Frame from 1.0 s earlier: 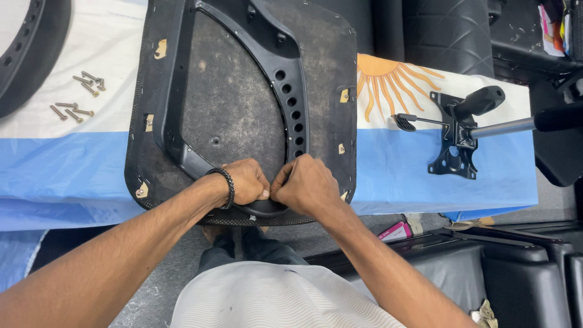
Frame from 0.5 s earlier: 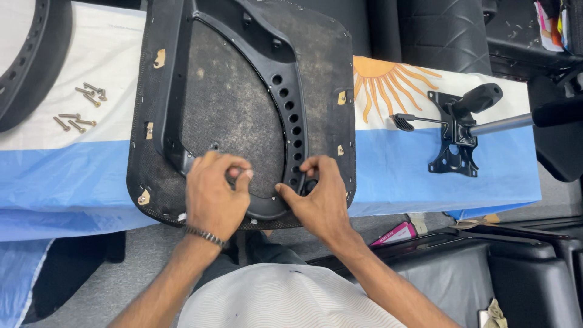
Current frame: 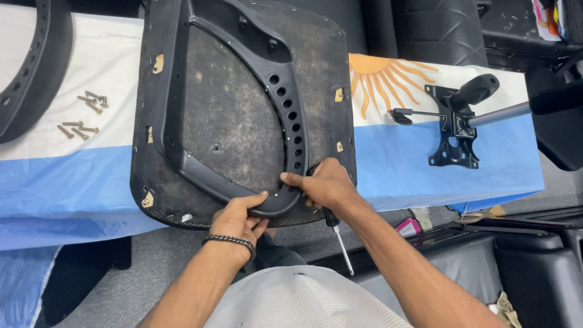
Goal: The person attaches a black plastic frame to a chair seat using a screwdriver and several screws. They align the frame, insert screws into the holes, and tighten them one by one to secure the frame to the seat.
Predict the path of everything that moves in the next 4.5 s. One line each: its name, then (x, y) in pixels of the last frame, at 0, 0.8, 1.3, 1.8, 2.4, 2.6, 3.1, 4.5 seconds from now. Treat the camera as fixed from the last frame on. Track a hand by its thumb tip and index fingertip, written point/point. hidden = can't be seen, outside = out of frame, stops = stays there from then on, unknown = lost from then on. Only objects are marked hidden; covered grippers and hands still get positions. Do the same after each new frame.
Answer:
black-handled screwdriver: (332, 221) (331, 221) (337, 183) (336, 177) (330, 174) (331, 176) (324, 159) (326, 160)
left hand: (263, 194)/(259, 198) (269, 187)/(267, 193) (271, 185)/(265, 192) (270, 188)/(266, 199) (270, 189)/(265, 197) (269, 187)/(264, 193) (274, 189)/(268, 194) (280, 187)/(276, 197)
right hand: (283, 180)/(305, 196) (284, 181)/(304, 187) (310, 166)/(316, 169) (351, 136)/(352, 158) (336, 178)/(336, 165) (359, 184)/(343, 166) (330, 169)/(317, 153) (335, 169)/(320, 153)

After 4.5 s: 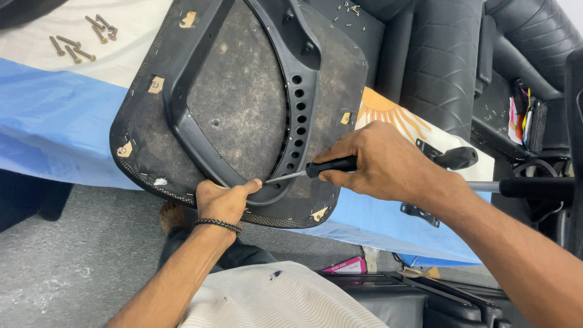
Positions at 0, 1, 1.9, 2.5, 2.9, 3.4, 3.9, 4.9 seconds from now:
black-handled screwdriver: (321, 168) (318, 171) (294, 162) (296, 172) (298, 170) (304, 171) (301, 172) (299, 178)
right hand: (327, 179)/(317, 159) (325, 183)/(316, 163) (318, 156)/(295, 152) (317, 181)/(300, 162) (303, 174)/(308, 169) (319, 174)/(309, 165) (309, 175)/(317, 172) (330, 185)/(312, 167)

